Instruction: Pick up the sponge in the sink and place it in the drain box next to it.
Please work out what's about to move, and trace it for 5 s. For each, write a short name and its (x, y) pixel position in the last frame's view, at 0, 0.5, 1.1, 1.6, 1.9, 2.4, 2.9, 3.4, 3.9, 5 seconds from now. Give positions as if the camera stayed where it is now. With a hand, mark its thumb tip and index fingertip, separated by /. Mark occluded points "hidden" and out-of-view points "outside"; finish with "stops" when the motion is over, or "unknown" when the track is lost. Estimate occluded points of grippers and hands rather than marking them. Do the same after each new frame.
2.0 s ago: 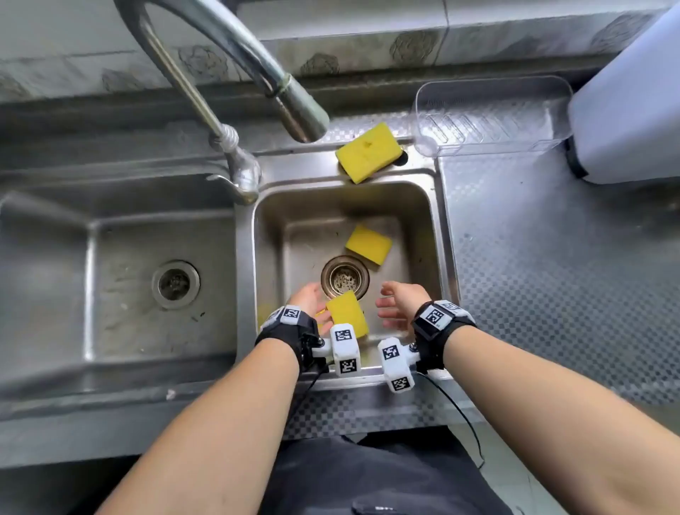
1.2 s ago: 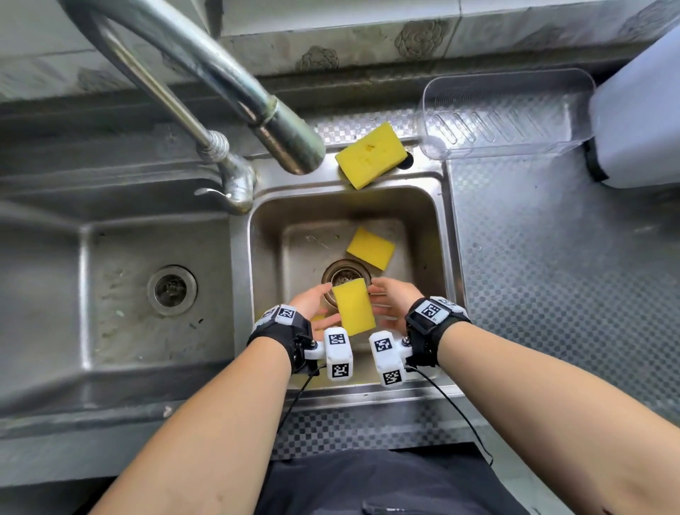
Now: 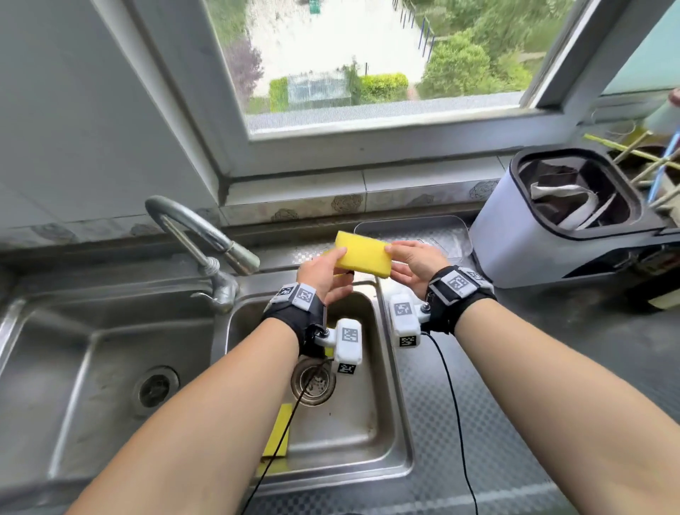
yellow sponge with green backing: (363, 254) (373, 236) (373, 243) stops
yellow sponge with green backing: (279, 430) (279, 430) (279, 430) (279, 430) (279, 430) (279, 430) (279, 430) (288, 402) (329, 333) (388, 233)
left hand: (346, 249)/(346, 257) (362, 232)/(354, 240) (364, 233)/(353, 245) (315, 272)/(319, 279) (280, 339)/(283, 347) (276, 384)/(270, 397) (277, 385)/(275, 402) (281, 380)/(281, 393) (315, 319)/(317, 323) (378, 229)/(373, 230)
right hand: (383, 250)/(391, 243) (391, 221)/(391, 226) (386, 219)/(386, 230) (375, 245)/(371, 255) (339, 301)/(336, 311) (297, 376)/(298, 385) (287, 398)/(294, 412) (292, 378)/(296, 391) (342, 309)/(340, 315) (400, 225)/(405, 235)

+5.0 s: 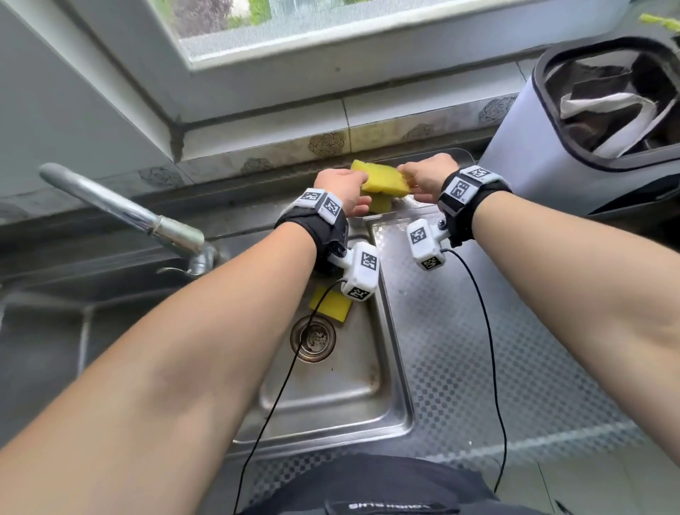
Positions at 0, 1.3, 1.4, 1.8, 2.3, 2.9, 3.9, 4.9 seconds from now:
yellow sponge with green backing: (330, 304) (330, 304) (330, 304) (330, 304) (322, 301) (335, 251) (416, 174) (413, 175)
left hand: (365, 176)/(361, 177) (273, 274)/(278, 274) (282, 286)/(285, 286) (299, 298)/(301, 294) (304, 292)/(303, 294) (313, 239)/(308, 235) (400, 172)/(401, 159) (288, 257)/(281, 251)
right hand: (393, 168)/(399, 178) (323, 256)/(327, 259) (324, 276)/(327, 280) (328, 299)/(337, 308) (324, 289)/(331, 295) (344, 254)/(351, 243) (430, 164)/(431, 174) (355, 205)/(354, 210)

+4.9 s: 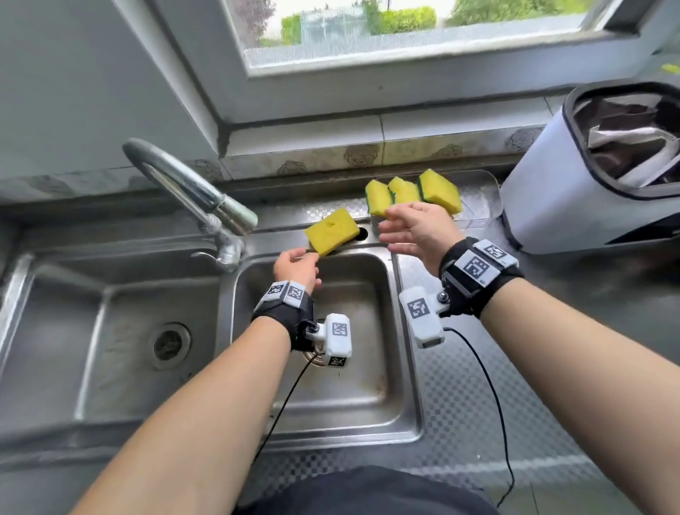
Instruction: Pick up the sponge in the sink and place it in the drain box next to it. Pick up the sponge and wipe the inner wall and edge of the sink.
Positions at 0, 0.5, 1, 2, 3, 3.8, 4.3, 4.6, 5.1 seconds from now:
dented yellow sponge with green backing: (333, 230) (332, 228) (333, 234) (379, 265) (407, 271) (344, 431) (247, 439) (220, 423) (219, 315)
left hand: (314, 255)/(307, 250) (330, 252)/(312, 223) (335, 246)/(321, 234) (329, 320)/(332, 321) (341, 340)/(345, 344) (304, 351)/(308, 351) (215, 355)/(221, 353) (190, 362)/(196, 361) (178, 367)/(181, 367)
right hand: (387, 210)/(387, 214) (348, 251)/(347, 254) (343, 243)/(352, 242) (384, 279)/(377, 261) (420, 288)/(406, 272) (356, 452)/(350, 430) (249, 455)/(246, 435) (233, 438)/(227, 426) (225, 329)/(228, 312)

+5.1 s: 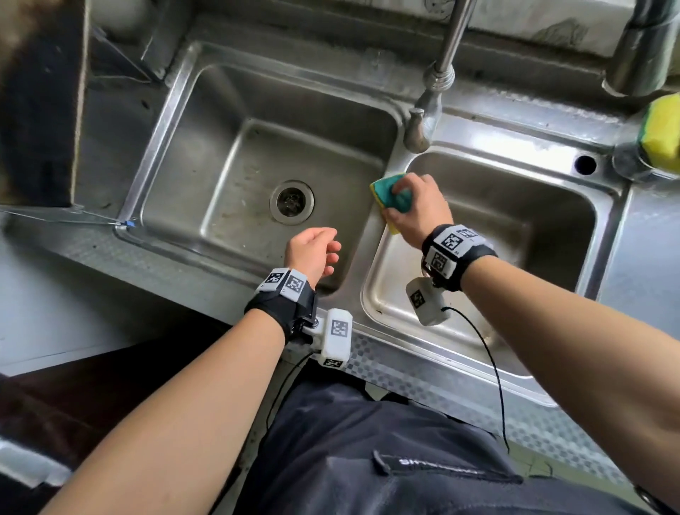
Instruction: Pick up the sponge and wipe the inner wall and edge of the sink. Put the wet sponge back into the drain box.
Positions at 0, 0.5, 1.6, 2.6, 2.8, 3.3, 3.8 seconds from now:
dented yellow sponge with green backing: (391, 195) (381, 207) (569, 281) outside outside outside outside
left hand: (334, 231)/(337, 232) (343, 219)/(348, 220) (457, 229)/(460, 234) outside outside outside outside
right hand: (388, 213)/(394, 197) (384, 227)/(381, 213) (584, 298)/(576, 287) outside outside outside outside

